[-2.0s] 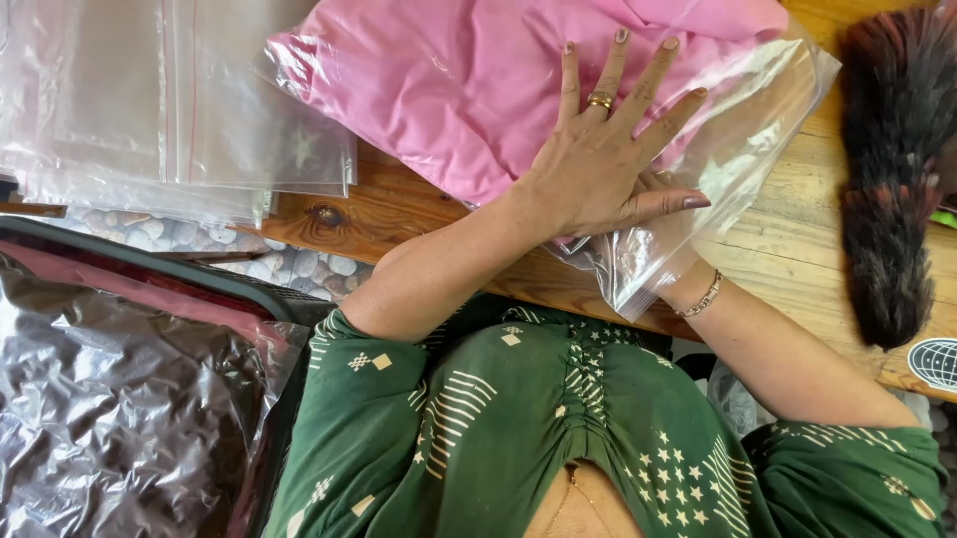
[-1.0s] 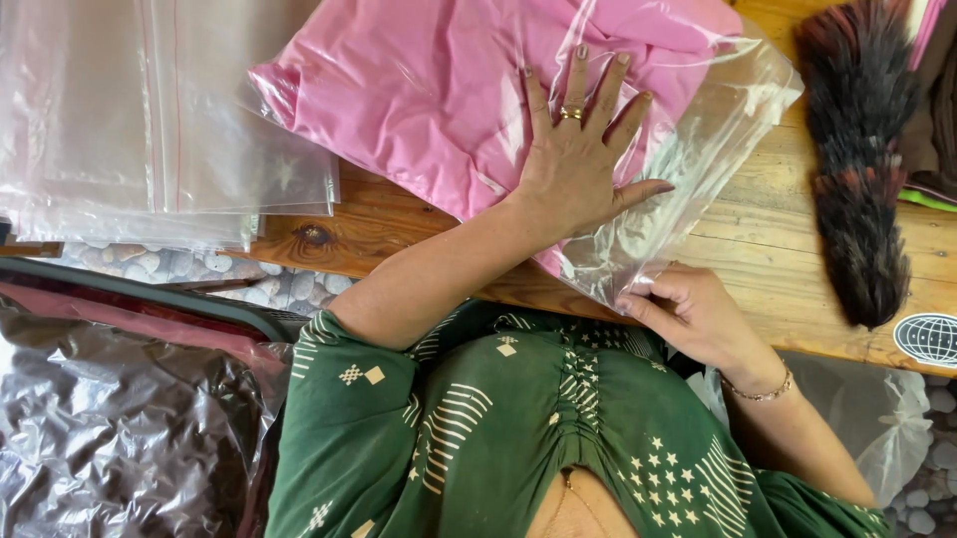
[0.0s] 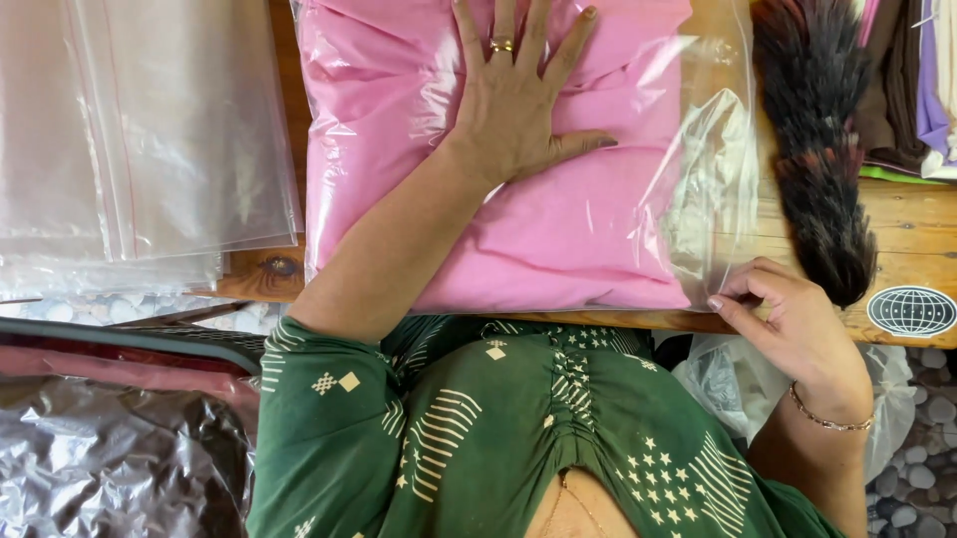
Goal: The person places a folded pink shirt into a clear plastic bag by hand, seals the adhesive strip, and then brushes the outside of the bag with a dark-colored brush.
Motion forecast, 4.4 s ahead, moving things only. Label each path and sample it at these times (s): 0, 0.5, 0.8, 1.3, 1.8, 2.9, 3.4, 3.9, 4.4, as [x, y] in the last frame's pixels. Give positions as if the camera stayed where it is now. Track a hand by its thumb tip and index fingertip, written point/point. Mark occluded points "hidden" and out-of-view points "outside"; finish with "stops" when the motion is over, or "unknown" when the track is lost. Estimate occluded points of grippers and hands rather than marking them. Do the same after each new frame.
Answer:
clear plastic bag with pink shirt: [516, 142] [520, 141] [511, 143] [515, 138] [517, 138] [514, 135] [513, 133] [511, 130] [512, 121]
left hand: [619, 140]/[594, 9] [613, 137]/[588, 16] [609, 130]/[582, 12] [607, 119]/[581, 14] [603, 105]/[583, 8] unknown
right hand: [717, 303]/[721, 302] [673, 258]/[731, 155] [553, 253]/[594, 166] [553, 253]/[593, 168] [560, 246]/[592, 161] [573, 48]/outside [576, 46]/outside [572, 40]/outside [573, 21]/outside

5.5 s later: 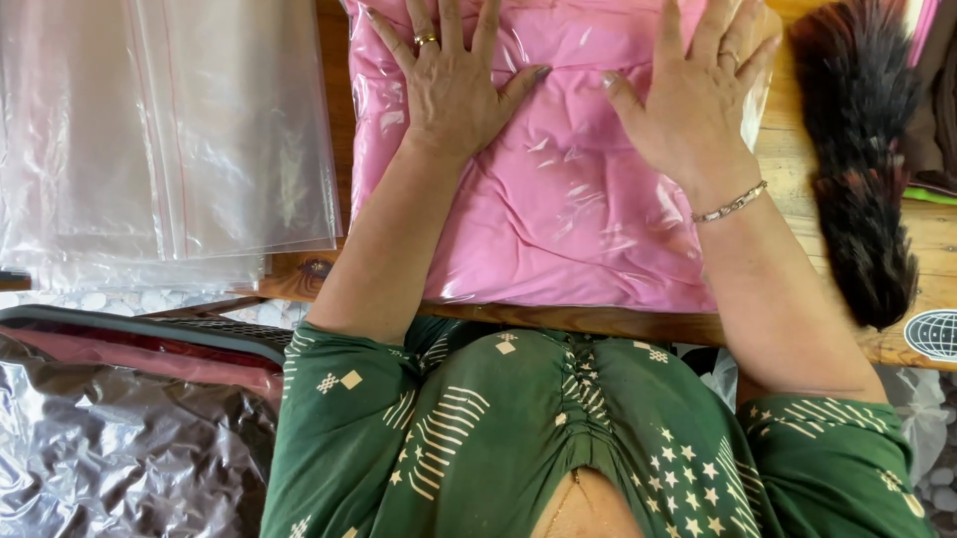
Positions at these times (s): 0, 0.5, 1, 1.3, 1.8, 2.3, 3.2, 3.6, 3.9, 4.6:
clear plastic bag with pink shirt: [550, 142] [550, 153] [554, 156] [551, 158] [548, 157] [548, 158] [547, 165] [544, 159] [550, 152] [555, 145]
left hand: [545, 65]/outside [545, 72]/outside [583, 86]/[593, 16] [552, 78]/[564, 24] [600, 122]/[590, 38] [600, 116]/[585, 33] [757, 72]/[785, 21] [731, 7]/outside [715, 13]/[703, 16] [736, 13]/[735, 27]
right hand: [605, 76]/outside [470, 183]/[497, 93] [472, 175]/[503, 92] [487, 191]/[507, 96] [577, 171]/[623, 94] [575, 167]/[622, 90] [582, 182]/[604, 150] [589, 179]/[638, 102] [619, 196]/[648, 110] outside

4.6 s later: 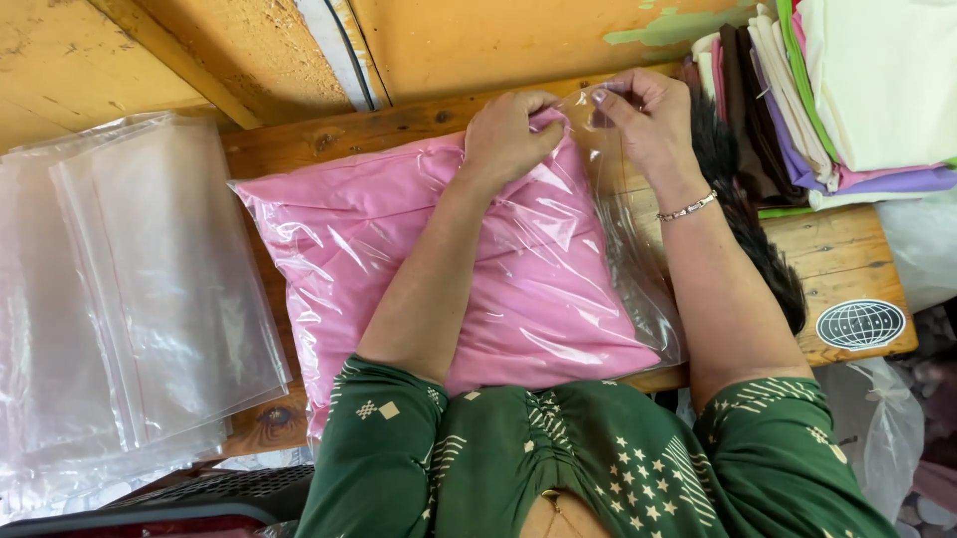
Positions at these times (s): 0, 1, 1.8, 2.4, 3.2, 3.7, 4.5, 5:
left hand: [560, 125]/[563, 135] [597, 113]/[595, 114] [587, 124]/[590, 127] [583, 112]/[580, 112] [586, 110]/[583, 115] [579, 122]/[582, 99] [582, 130]/[588, 99] [583, 134]/[592, 109]
right hand: [589, 95]/[598, 100] [594, 128]/[607, 90] [584, 134]/[595, 131] [573, 136]/[589, 133] [582, 135]/[596, 125] [589, 131]/[597, 119] [597, 122]/[601, 119] [595, 122]/[602, 123]

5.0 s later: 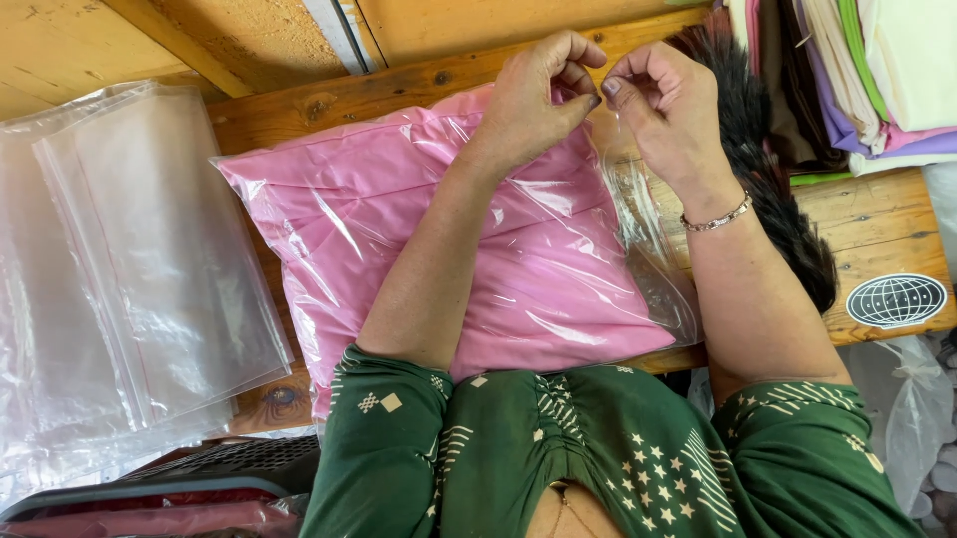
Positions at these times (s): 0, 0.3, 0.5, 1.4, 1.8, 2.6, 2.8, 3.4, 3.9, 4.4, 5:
left hand: [593, 99]/[603, 69] [604, 88]/[598, 97] [582, 69]/[586, 70] [596, 78]/[576, 82] [597, 85]/[586, 85] [600, 62]/[600, 68] [593, 53]/[592, 63] [589, 67]/[564, 82] [569, 49]/[560, 61] [586, 66]/[579, 70] [590, 69]/[578, 79]
right hand: [607, 84]/[614, 86] [597, 88]/[613, 49] [601, 112]/[627, 73] [595, 101]/[605, 103] [593, 99]/[604, 97] [598, 90]/[605, 94] [603, 96]/[610, 98] [607, 108]/[635, 93] [611, 146]/[642, 168] [603, 96]/[603, 97] [606, 98]/[614, 106]

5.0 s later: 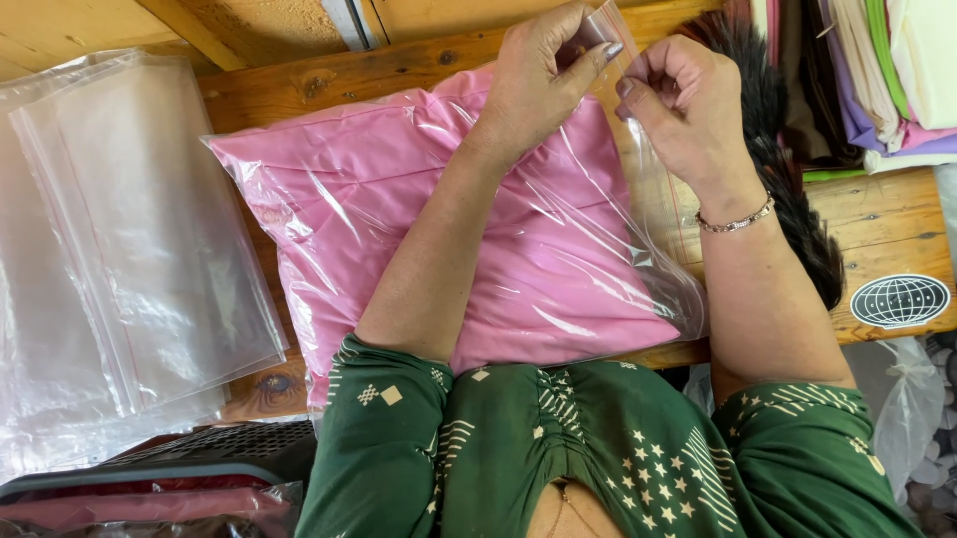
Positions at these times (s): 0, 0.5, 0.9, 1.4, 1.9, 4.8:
clear plastic bag with pink shirt: [461, 223] [460, 223] [462, 223] [461, 223] [462, 221] [445, 206]
left hand: [605, 53]/[593, 63] [623, 60]/[603, 71] [620, 67]/[596, 78] [611, 48]/[584, 69] [608, 64]/[585, 59] unknown
right hand: [620, 85]/[628, 93] [618, 83]/[625, 85] [612, 80]/[632, 84] [620, 89]/[629, 92] [618, 96]/[626, 102] [606, 135]/[609, 146]

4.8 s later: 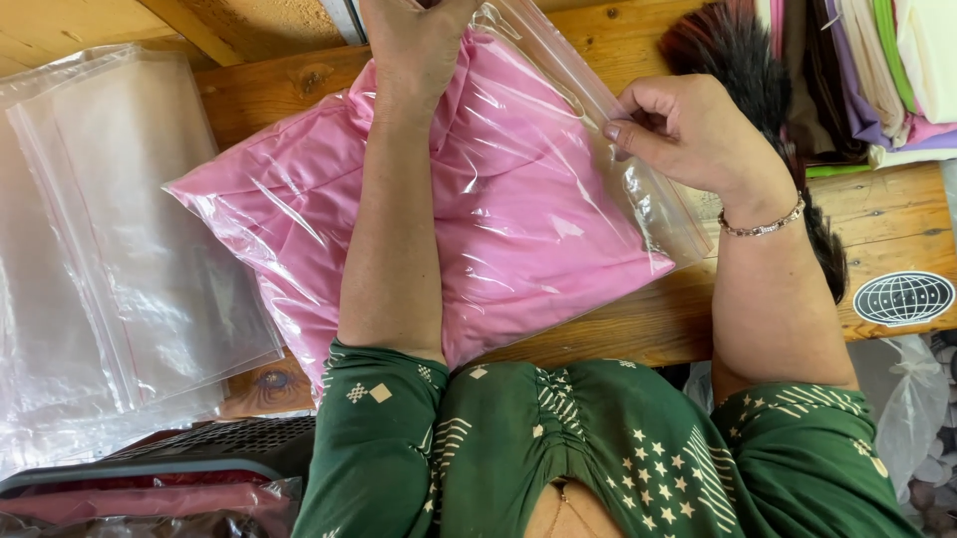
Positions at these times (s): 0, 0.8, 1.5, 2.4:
clear plastic bag with pink shirt: [446, 202] [443, 202] [426, 194] [421, 191]
right hand: [609, 129]/[612, 140] [611, 136]/[622, 153] [617, 145]/[635, 166] [632, 155]/[669, 170]

